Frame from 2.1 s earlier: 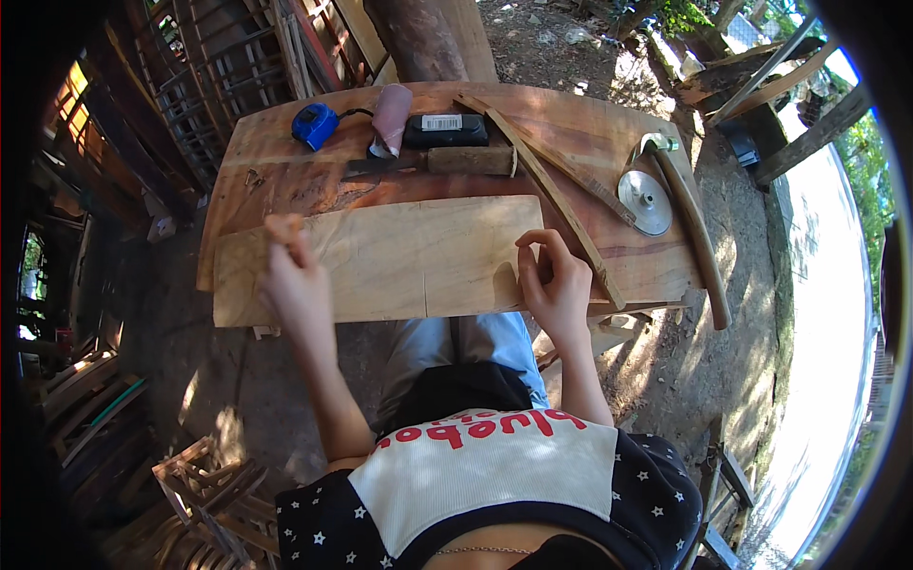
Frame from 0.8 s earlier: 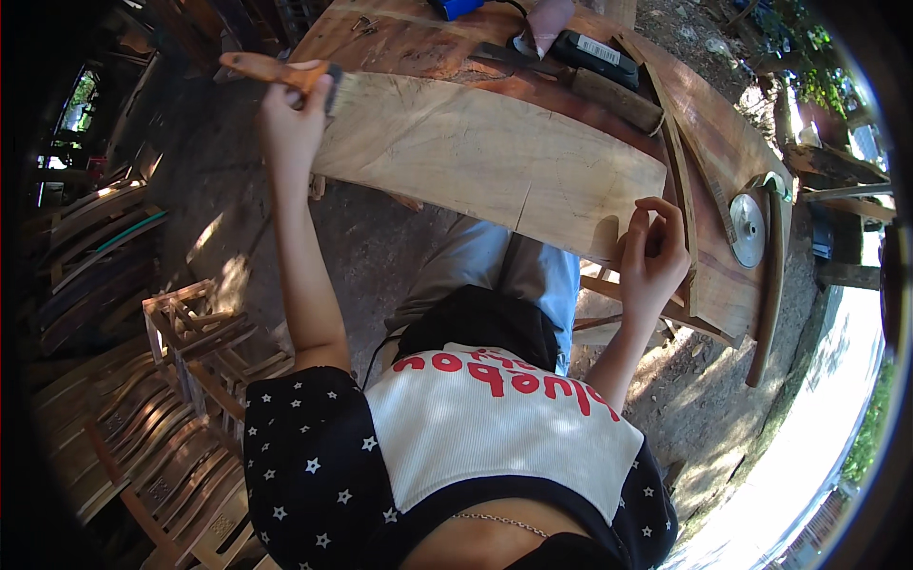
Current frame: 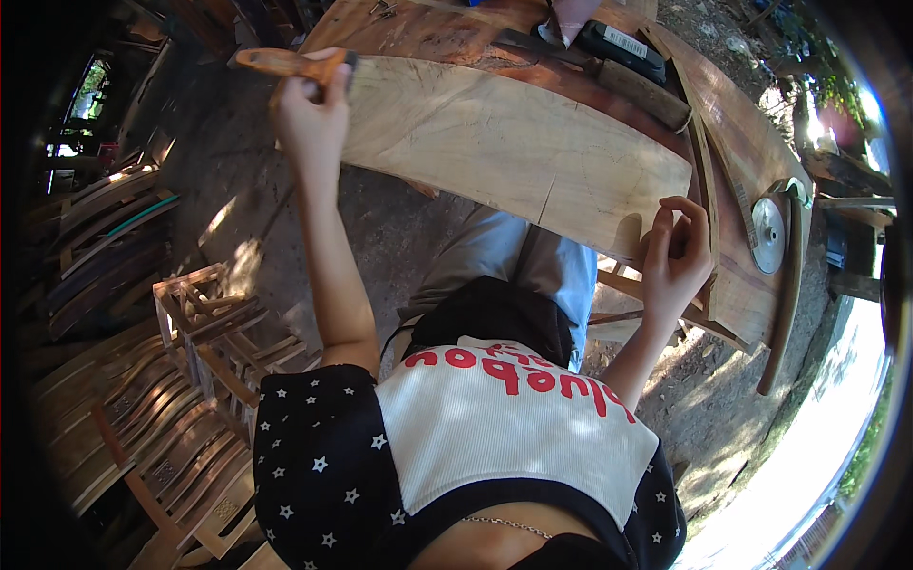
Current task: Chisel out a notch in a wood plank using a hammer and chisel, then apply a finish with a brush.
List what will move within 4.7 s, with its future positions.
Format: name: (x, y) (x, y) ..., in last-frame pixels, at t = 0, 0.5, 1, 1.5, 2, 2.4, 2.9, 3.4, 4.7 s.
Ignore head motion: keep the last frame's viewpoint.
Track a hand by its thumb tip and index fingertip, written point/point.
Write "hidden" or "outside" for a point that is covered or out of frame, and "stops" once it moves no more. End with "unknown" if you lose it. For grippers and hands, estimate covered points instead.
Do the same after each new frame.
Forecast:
paintbrush with orange wooden handle: (312, 67) (280, 72) (260, 82) (265, 98) (256, 112) (345, 108) (361, 140) (321, 138) (273, 116)
wide pale wooden plank: (499, 140) (497, 141) (496, 142) (498, 143) (498, 142) (507, 140) (517, 149) stops
left hand: (344, 64)/(334, 51) (306, 69)/(295, 61) (288, 73)/(277, 65) (286, 92)/(271, 91) (281, 102)/(267, 100) (384, 107)/(376, 90) (397, 142)/(390, 123) (350, 135)/(344, 116) (300, 107)/(293, 98)

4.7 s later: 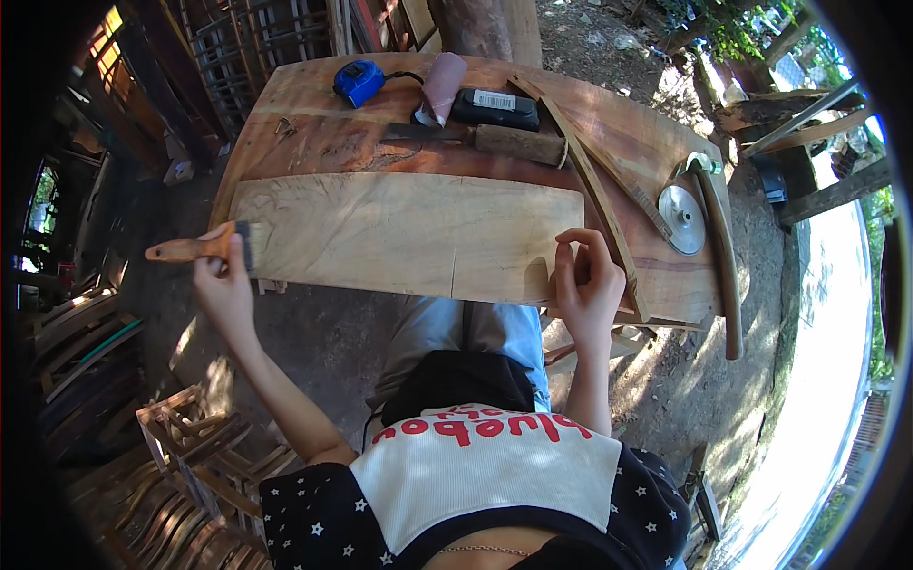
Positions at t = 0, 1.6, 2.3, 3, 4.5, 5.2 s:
paintbrush with orange wooden handle: (213, 248) (393, 175) (535, 169) (567, 139) (563, 196) (555, 194)
wide pale wooden plank: (417, 234) (404, 236) (381, 222) (385, 223) (399, 220) (405, 217)
left hand: (234, 236)/(226, 228) (383, 189)/(367, 171) (396, 284)/(377, 266) (399, 279)/(379, 267) (397, 277)/(376, 265) (393, 271)/(373, 260)
right hand: (566, 248)/(566, 244) (569, 237)/(578, 219) (521, 157)/(515, 163) (542, 139)/(545, 145) (540, 182)/(552, 183) (528, 185)/(538, 205)

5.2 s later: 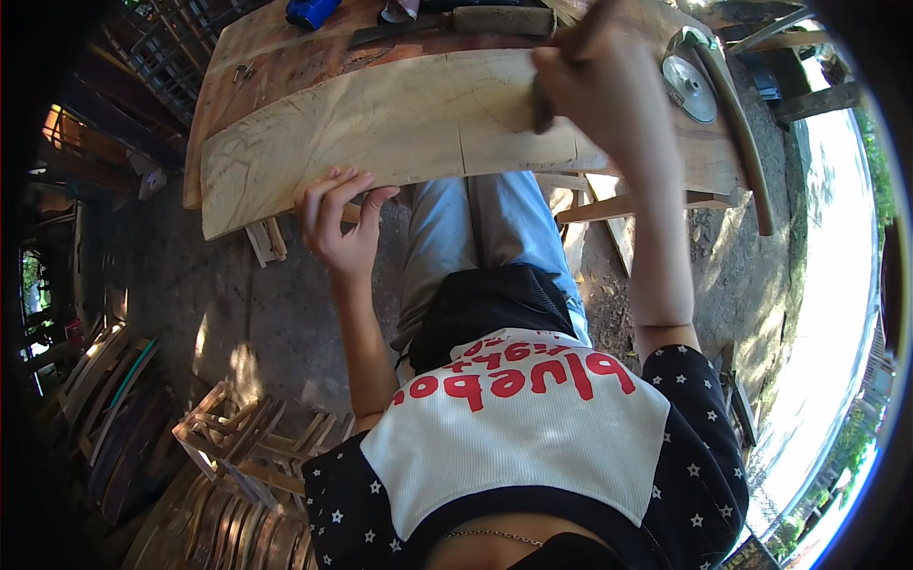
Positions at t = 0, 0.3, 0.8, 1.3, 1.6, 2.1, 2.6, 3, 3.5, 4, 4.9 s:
paintbrush with orange wooden handle: (565, 60) (427, 80) (324, 162) (467, 86) (456, 78) (301, 167) (495, 104) (528, 161) (638, 72) (429, 63) (610, 18)
wide pale wooden plank: (395, 123) (383, 110) (402, 97) (397, 111) (390, 116) (411, 100) (405, 105) (411, 97) (407, 97) (417, 112) (403, 110)
left hand: (393, 185)/(368, 177) (394, 166)/(349, 162) (371, 179)/(335, 180) (368, 180)/(332, 184) (377, 180)/(339, 185) (351, 178)/(317, 185) (375, 178)/(339, 183) (370, 177)/(333, 181) (321, 190)/(330, 185) stops
right hand: (533, 52)/(548, 75) (405, 87)/(426, 90) (347, 153)/(360, 149) (466, 96)/(484, 89) (423, 88)/(419, 91) (341, 161)/(352, 146) (472, 111)/(470, 105) (510, 158)/(522, 130) (624, 70)/(628, 79) (425, 77)/(432, 52) (601, 4)/(607, 32)

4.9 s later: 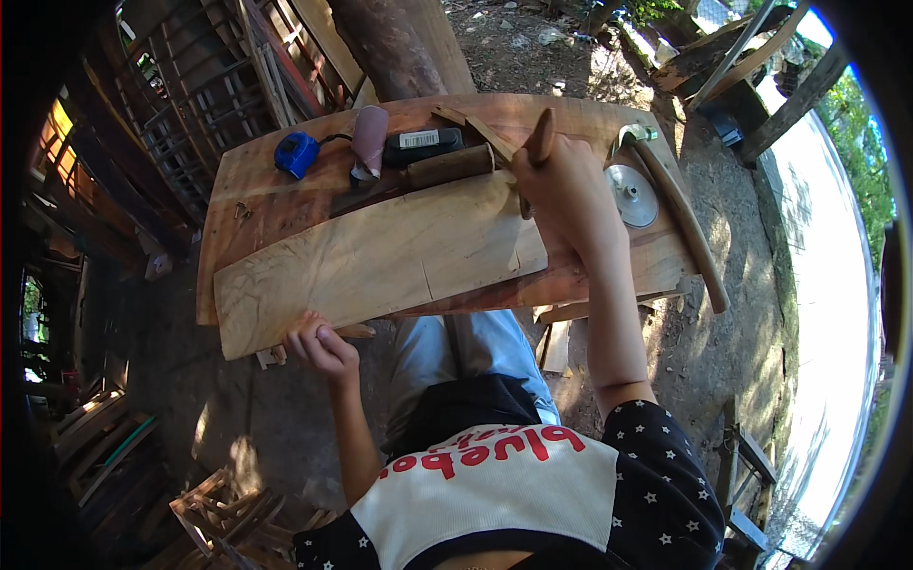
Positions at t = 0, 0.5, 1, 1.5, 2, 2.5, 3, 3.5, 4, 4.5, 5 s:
paintbrush with orange wooden handle: (536, 157) (397, 243) (312, 267) (488, 161) (451, 168) (338, 214) (453, 150) (545, 148) (408, 190) (329, 243) (478, 187)
right hand: (526, 146)/(536, 169) (387, 248)/(397, 249) (307, 269)/(326, 260) (478, 152)/(500, 180) (431, 174)/(451, 170) (326, 223)/(351, 221) (441, 155)/(469, 168) (518, 141)/(537, 161) (392, 186)/(415, 197) (326, 245)/(352, 244) (455, 175)/(489, 205)

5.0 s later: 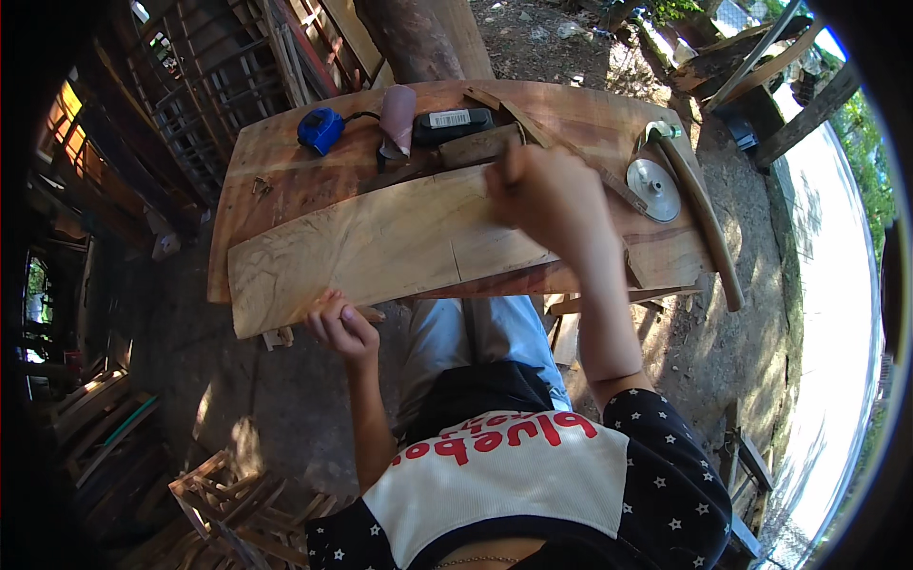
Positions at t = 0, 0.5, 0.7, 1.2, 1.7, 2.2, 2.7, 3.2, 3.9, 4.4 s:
paintbrush with orange wooden handle: (509, 171) (543, 181) (520, 206) (520, 215) (369, 315) (558, 209) (615, 192) (374, 245) (355, 228) (567, 163)
right hand: (488, 157)/(519, 190) (521, 178)/(535, 194) (514, 193)/(521, 198) (503, 210)/(515, 221) (375, 311)/(390, 291) (550, 192)/(557, 201) (595, 184)/(598, 185) (374, 247)/(394, 236) (355, 220)/(396, 227) (553, 151)/(574, 180)

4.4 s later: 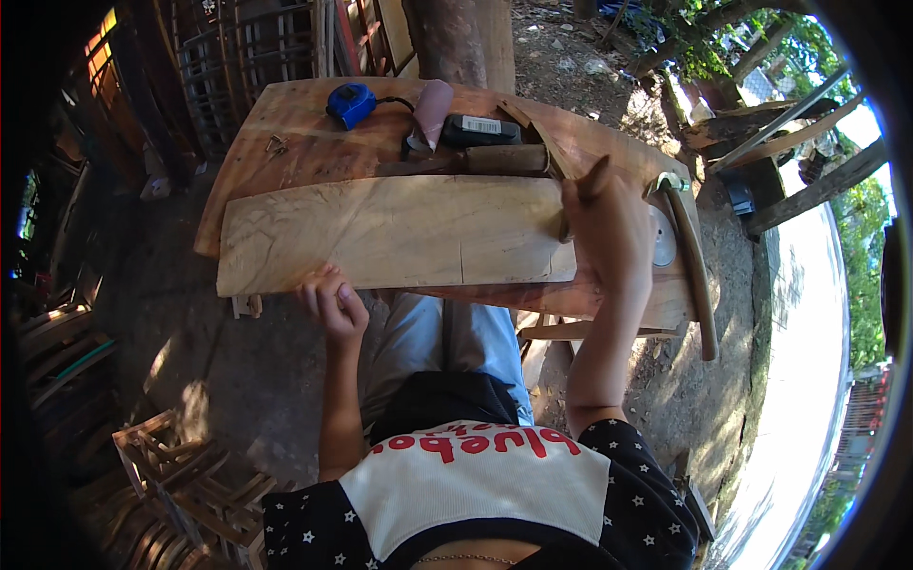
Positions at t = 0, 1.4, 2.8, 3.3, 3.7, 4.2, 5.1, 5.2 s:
paintbrush with orange wooden handle: (583, 192) (594, 182) (559, 171) (431, 204) (466, 217) (600, 233) (434, 285) (412, 287)
right hand: (574, 178)/(586, 209) (583, 165)/(587, 182) (554, 158)/(555, 173) (415, 199)/(426, 212) (481, 218)/(490, 225) (578, 213)/(578, 229) (447, 263)/(456, 262) (423, 269)/(429, 268)

